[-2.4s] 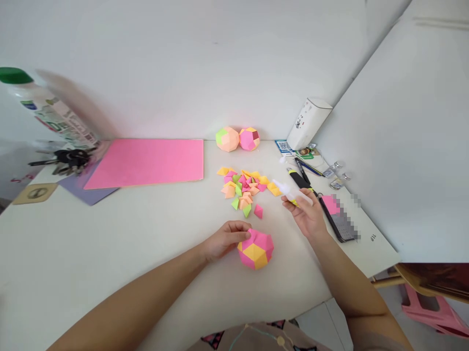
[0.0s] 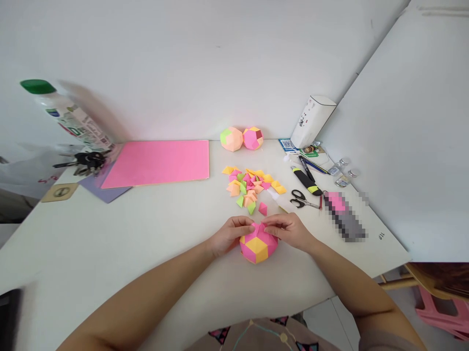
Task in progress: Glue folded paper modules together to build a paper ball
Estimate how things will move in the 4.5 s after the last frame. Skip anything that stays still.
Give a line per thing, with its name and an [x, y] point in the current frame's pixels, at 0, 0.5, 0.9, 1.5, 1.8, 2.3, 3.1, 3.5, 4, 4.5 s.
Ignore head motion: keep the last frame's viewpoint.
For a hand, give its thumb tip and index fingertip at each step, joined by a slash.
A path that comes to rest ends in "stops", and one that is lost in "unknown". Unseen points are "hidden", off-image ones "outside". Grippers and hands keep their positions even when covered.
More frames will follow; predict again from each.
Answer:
pink and yellow paper ball: [259, 244] [260, 246] [260, 248] [258, 251] [257, 248] [256, 252] [259, 257] [258, 258] [261, 232] [259, 236]
left hand: [256, 228]/[257, 229] [258, 232]/[257, 234] [258, 234]/[258, 237] [256, 233]/[258, 234] [257, 234]/[256, 236] [260, 236]/[259, 240] [260, 240]/[258, 247] [260, 235]/[255, 246] [253, 224]/[259, 218] [252, 223]/[257, 214]
right hand: [265, 230]/[260, 225] [267, 231]/[261, 227] [266, 233]/[261, 230] [266, 233]/[262, 234] [267, 231]/[266, 234] [267, 236]/[267, 238] [261, 238]/[263, 235] [261, 238]/[263, 234] [274, 220]/[275, 218] [268, 239]/[268, 224]

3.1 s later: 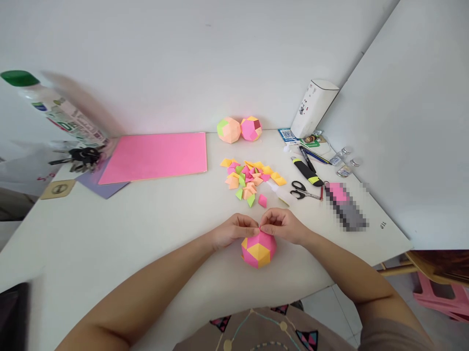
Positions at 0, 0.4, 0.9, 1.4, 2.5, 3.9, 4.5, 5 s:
pink and yellow paper ball: [259, 249] [258, 249] [260, 224] [258, 227] [262, 223] [256, 217] [261, 235] [259, 233]
left hand: [260, 232]/[258, 238] [260, 226]/[255, 237] [252, 216]/[259, 210] [251, 215]/[256, 206] [246, 205]/[258, 208] [247, 212]/[261, 212] [259, 232]/[260, 231] [256, 222]/[255, 228]
right hand: [261, 229]/[263, 226] [261, 229]/[263, 225] [273, 212]/[275, 209] [268, 230]/[268, 216] [279, 208]/[277, 203] [271, 218]/[270, 207] [264, 226]/[262, 221] [273, 207]/[273, 209]

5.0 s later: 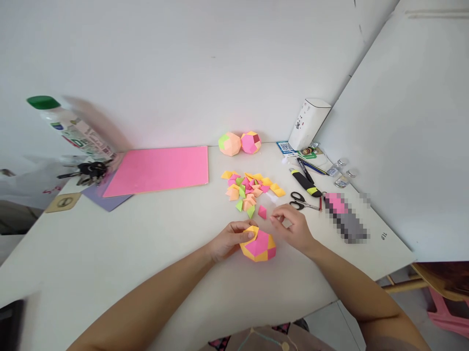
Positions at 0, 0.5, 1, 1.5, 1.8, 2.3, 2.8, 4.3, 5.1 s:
pink and yellow paper ball: [258, 245] [257, 248] [260, 253] [259, 254] [259, 255] [260, 254] [259, 254] [260, 257] [262, 258]
small translucent glue bottle: [278, 202] [282, 201] [289, 218] [284, 225] [284, 223] [284, 223] [288, 224] [284, 226] [284, 228]
right hand: [272, 218]/[272, 220] [280, 208]/[282, 198] [292, 222]/[291, 210] [289, 235]/[287, 216] [289, 233]/[286, 215] [288, 232]/[286, 216] [291, 232]/[290, 216] [287, 232]/[282, 220] [287, 236]/[285, 220]

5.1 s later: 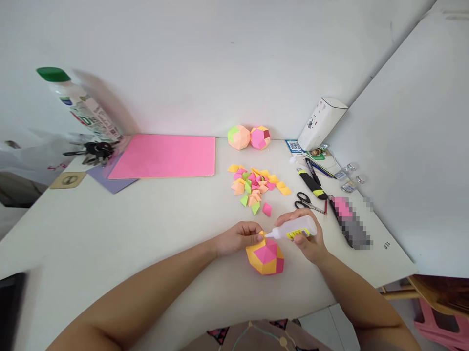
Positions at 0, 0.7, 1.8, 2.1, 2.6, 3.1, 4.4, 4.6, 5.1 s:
right hand: [294, 237]/[293, 221] [298, 217]/[293, 214] [291, 236]/[290, 222] [290, 236]/[288, 222] [299, 228]/[293, 218] [284, 241]/[284, 225] [292, 231]/[289, 220] [293, 228]/[289, 219] [288, 231]/[284, 221]

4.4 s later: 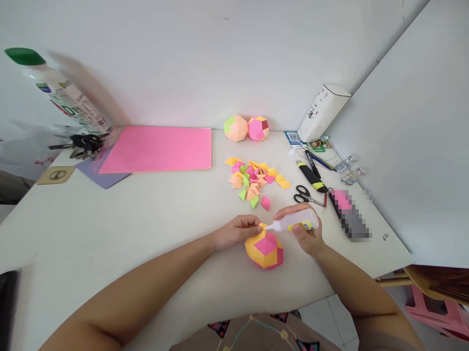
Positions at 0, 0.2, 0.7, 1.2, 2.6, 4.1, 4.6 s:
right hand: [292, 226]/[289, 214] [293, 222]/[289, 213] [288, 225]/[284, 215] [283, 230]/[282, 217] [293, 228]/[288, 217] stops

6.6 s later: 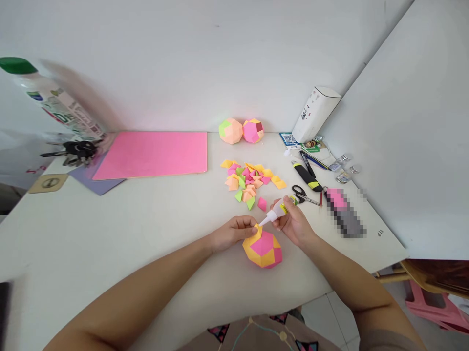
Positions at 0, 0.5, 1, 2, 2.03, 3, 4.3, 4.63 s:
small translucent glue bottle: [278, 210] [279, 211] [304, 190] [290, 193] [290, 193] [287, 203] stops
right hand: [285, 196]/[275, 206] [284, 195]/[274, 205] [320, 189]/[306, 183] [299, 190]/[288, 192] [298, 192]/[287, 192] [278, 205]/[278, 199] [264, 236]/[263, 232] [264, 235]/[263, 232]

